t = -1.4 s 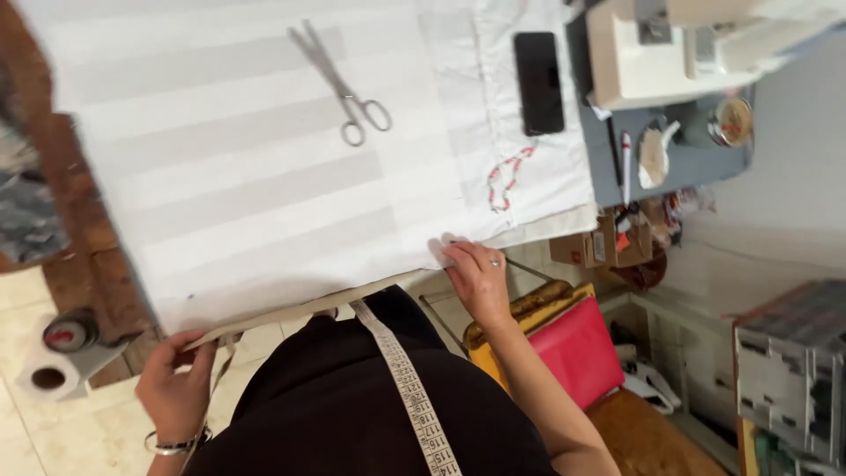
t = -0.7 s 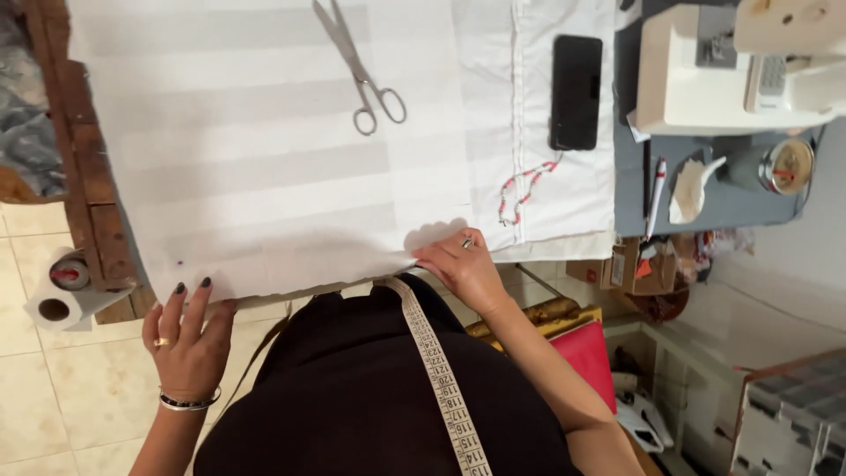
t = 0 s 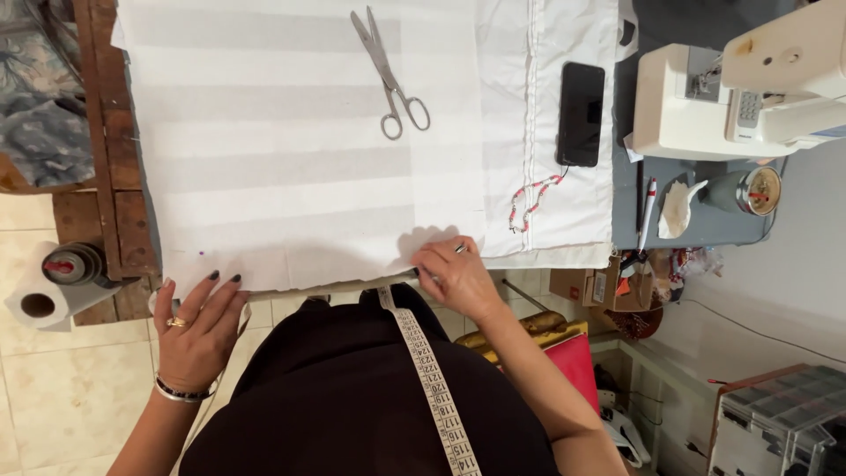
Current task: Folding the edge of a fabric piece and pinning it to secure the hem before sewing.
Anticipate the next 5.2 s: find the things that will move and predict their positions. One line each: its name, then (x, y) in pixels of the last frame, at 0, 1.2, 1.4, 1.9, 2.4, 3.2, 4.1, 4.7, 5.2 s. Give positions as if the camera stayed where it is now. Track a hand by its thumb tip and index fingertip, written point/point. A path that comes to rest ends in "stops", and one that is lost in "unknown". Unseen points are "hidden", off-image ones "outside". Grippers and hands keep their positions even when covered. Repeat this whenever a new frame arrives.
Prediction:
white striped fabric: (304, 126) (301, 100) (304, 96) (314, 106) stops
dark-headed sewing pin: (201, 253) (201, 253) (201, 253) (201, 253) (201, 253) (201, 253) hidden hidden (282, 254)
red and white beaded phone strap: (531, 201) (531, 201) (531, 201) (541, 195) (580, 192) (586, 189) stops
left hand: (246, 302)/(242, 294) (233, 288)/(233, 280) (231, 279)/(239, 272) (483, 255)/(497, 232) (501, 256)/(528, 226) (292, 254)/(283, 225) (184, 277)/(195, 258) (210, 299)/(199, 246) (278, 260)/(281, 246)
right hand: (419, 269)/(412, 265) (449, 273)/(445, 269) (485, 271)/(487, 265) (542, 232)/(550, 215) (632, 211)/(635, 204) (538, 205)/(534, 187) (420, 235)/(409, 220) (402, 223)/(399, 208) (405, 228)/(396, 212)

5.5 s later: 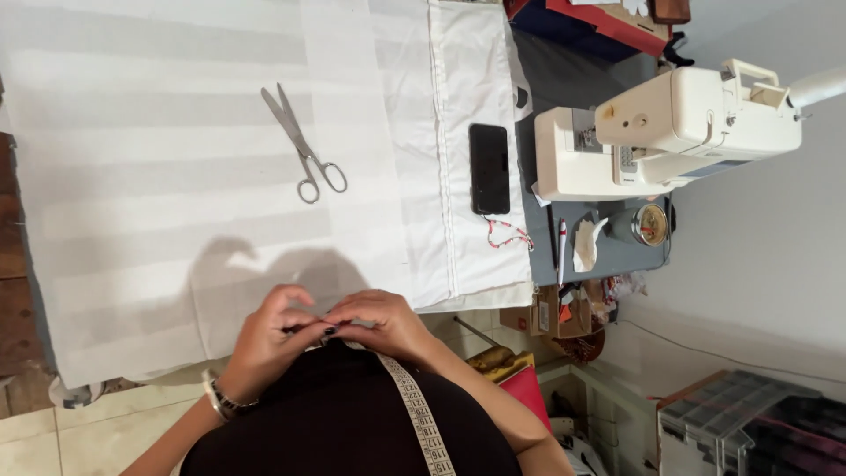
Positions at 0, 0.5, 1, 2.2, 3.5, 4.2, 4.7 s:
white striped fabric: (211, 165) (211, 165) (225, 220) (223, 230) (222, 204) stops
dark-headed sewing pin: (325, 324) (448, 271) (459, 251) stops
left hand: (329, 326)/(313, 306) (376, 348)/(372, 340) (356, 344)/(350, 330) (299, 345)/(303, 355) (320, 356)/(294, 361) (326, 352)/(328, 348) (321, 344)/(323, 341)
right hand: (333, 340)/(325, 320) (449, 271)/(449, 268) (431, 313)/(427, 304) (393, 313)/(385, 307) (352, 337)/(348, 333) (356, 332)/(353, 329) (375, 328)/(364, 324)

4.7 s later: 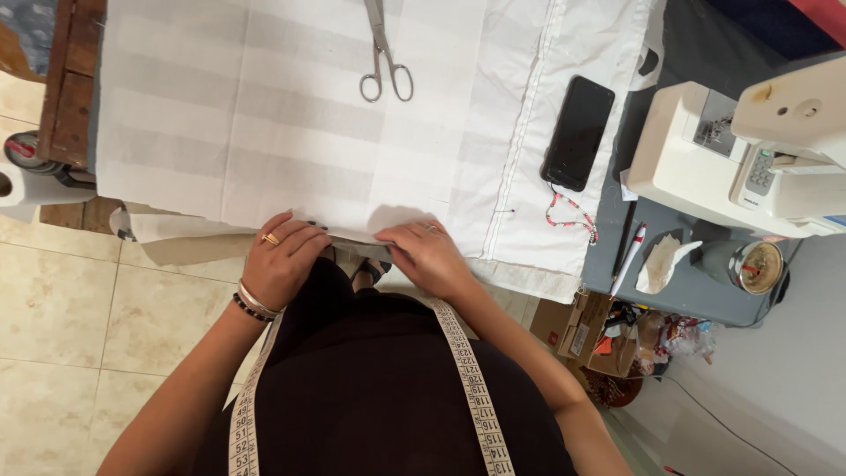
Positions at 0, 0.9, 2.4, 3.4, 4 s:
left hand: (325, 240)/(329, 239) (331, 238)/(332, 239) (355, 242)/(354, 242) (359, 232)/(360, 234) (359, 230)/(359, 235)
right hand: (386, 248)/(376, 238) (416, 258)/(414, 247) (374, 238)/(381, 241) (376, 245)/(378, 240) (375, 253)/(379, 240)

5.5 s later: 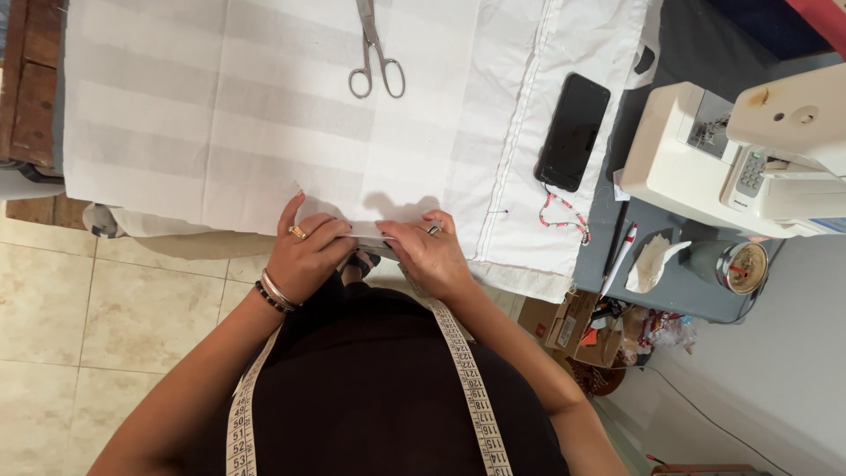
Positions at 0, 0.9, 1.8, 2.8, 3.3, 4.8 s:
right hand: (391, 239)/(383, 229) (440, 223)/(435, 207) (390, 231)/(385, 223) (407, 241)/(409, 231) (393, 250)/(394, 229) (369, 238)/(372, 236)

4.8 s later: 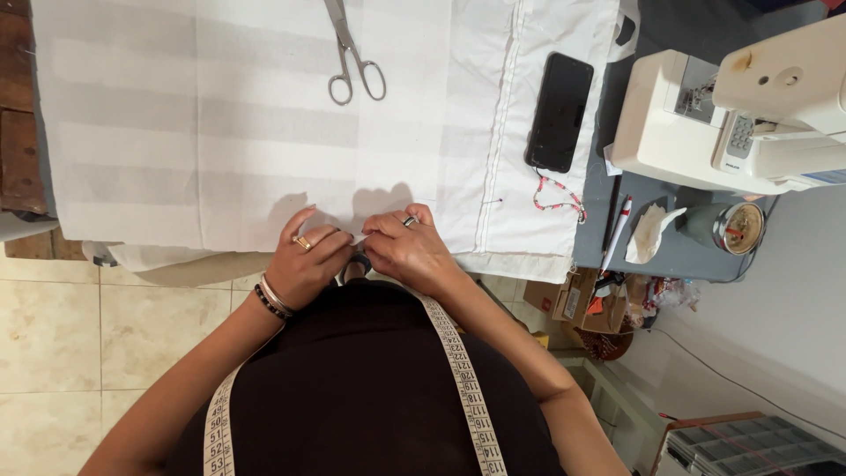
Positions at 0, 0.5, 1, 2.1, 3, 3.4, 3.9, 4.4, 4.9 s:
white striped fabric: (245, 82) (242, 82) (241, 83) (248, 82) (240, 90) (204, 70) stops
left hand: (353, 246)/(352, 250) (353, 247)/(351, 252) (352, 250)/(349, 253) (237, 250)/(241, 249) (123, 255)/(85, 240) (67, 236)/(73, 226) (51, 185)/(53, 160) (175, 267)/(182, 249) (105, 250)/(110, 244)
right hand: (366, 247)/(369, 244) (361, 253)/(366, 247) (363, 248)/(369, 247) (372, 249)/(369, 242) (364, 249)/(361, 250) (359, 236)/(357, 233) (242, 287)/(232, 268) (237, 255)/(239, 251) (231, 254)/(236, 250)

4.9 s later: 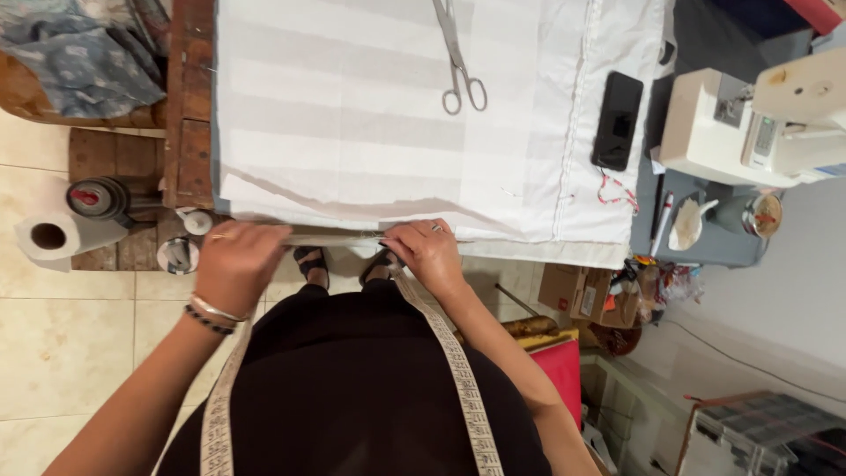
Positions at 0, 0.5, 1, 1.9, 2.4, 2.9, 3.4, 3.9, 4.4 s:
white striped fabric: (377, 82) (378, 95) (390, 95) (382, 89) (365, 99) (360, 93) (340, 83) (311, 92) (320, 97)
left hand: (285, 238)/(289, 233) (369, 234)/(373, 235) (375, 233)/(375, 239) (359, 238)/(357, 238) (286, 234)/(287, 236) (252, 236)/(255, 237) (216, 237)/(217, 236) (203, 248)/(210, 246) (232, 246)/(229, 244)
right hand: (382, 241)/(388, 236) (455, 223)/(457, 205) (457, 242)/(453, 237) (389, 234)/(385, 232) (372, 241)/(365, 229) (317, 235)/(313, 230) (312, 238)/(301, 237) (298, 244)/(290, 243) (293, 247)/(291, 246)

